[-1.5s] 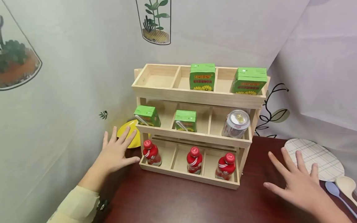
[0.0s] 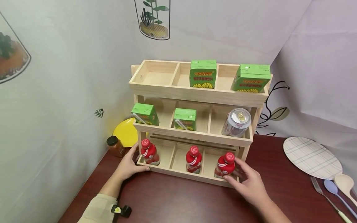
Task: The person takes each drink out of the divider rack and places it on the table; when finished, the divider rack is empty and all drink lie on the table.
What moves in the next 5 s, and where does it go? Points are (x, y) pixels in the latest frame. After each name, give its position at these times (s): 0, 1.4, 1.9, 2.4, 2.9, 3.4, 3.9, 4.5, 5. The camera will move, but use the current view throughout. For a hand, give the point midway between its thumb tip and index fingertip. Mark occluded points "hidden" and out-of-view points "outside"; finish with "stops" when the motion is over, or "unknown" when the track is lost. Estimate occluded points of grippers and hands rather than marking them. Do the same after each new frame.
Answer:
small red drink bottle: (225, 166) (265, 161) (263, 160) (263, 154) (263, 147) (261, 137) (261, 130) stops
right hand: (227, 170) (271, 165) (267, 162) (266, 156) (264, 150) (263, 140) (261, 134) (262, 137) (259, 142)

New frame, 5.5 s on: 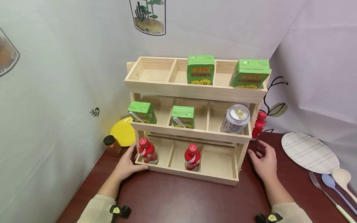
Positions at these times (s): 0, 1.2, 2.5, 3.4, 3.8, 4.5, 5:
right hand: (254, 147) (248, 180) (226, 182) (203, 176) (195, 171) (193, 161) (191, 163)

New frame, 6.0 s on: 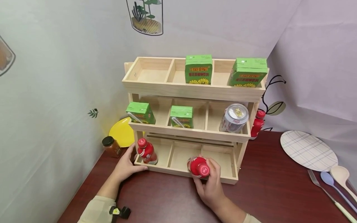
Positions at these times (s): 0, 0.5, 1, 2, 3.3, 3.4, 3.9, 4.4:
small red drink bottle: (198, 167) (202, 174) (212, 179) (221, 188) (261, 185) (262, 184) (264, 177) (268, 168)
right hand: (197, 168) (200, 176) (210, 181) (219, 190) (261, 189) (262, 188) (265, 181) (269, 172)

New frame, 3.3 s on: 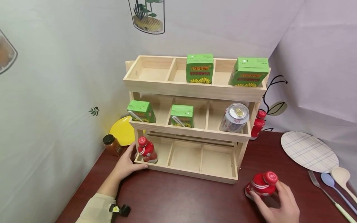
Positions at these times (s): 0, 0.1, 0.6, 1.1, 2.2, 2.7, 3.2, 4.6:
small red drink bottle: (261, 185) (262, 184) (264, 178) (268, 169) (274, 148) (273, 139) (273, 134) (272, 132)
right hand: (261, 189) (262, 188) (265, 181) (269, 172) (272, 151) (271, 143) (271, 138) (277, 138)

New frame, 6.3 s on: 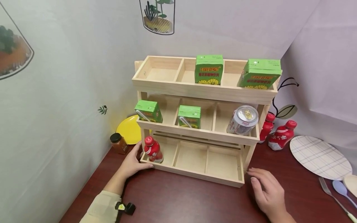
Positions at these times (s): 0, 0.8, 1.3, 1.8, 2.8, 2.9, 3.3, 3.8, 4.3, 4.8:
right hand: (251, 177) (227, 184) (217, 179) (199, 177) (168, 168) (166, 166) (157, 162) (152, 153) (152, 153) (156, 157)

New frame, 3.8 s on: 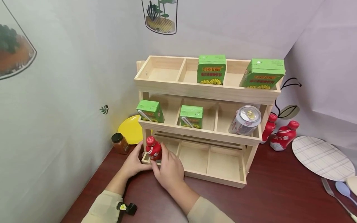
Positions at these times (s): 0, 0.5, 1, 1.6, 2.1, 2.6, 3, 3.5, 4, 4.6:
small red drink bottle: (154, 150) (153, 150) (158, 156) (163, 171) (181, 180) (199, 185) (207, 188) (212, 190) (225, 191) (244, 192)
right hand: (153, 153) (154, 153) (158, 157) (162, 172) (180, 182) (196, 188) (204, 191) (210, 196) (224, 196) (244, 198)

